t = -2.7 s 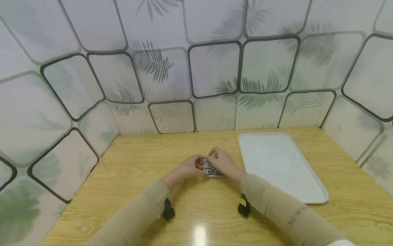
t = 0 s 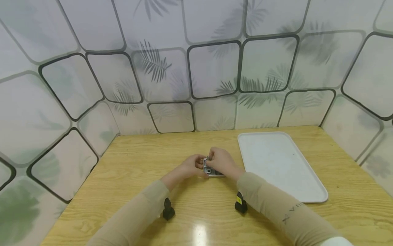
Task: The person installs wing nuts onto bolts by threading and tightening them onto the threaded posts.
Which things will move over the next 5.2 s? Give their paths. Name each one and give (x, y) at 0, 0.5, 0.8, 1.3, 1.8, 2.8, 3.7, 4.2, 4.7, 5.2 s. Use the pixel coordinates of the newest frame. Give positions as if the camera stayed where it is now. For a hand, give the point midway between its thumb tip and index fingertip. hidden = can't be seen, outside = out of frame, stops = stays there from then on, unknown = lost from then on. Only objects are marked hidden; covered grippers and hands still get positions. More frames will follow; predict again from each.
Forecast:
right hand: (209, 161) (208, 155) (210, 154) (208, 158) (208, 161) (209, 161) (209, 155) (208, 159) stops

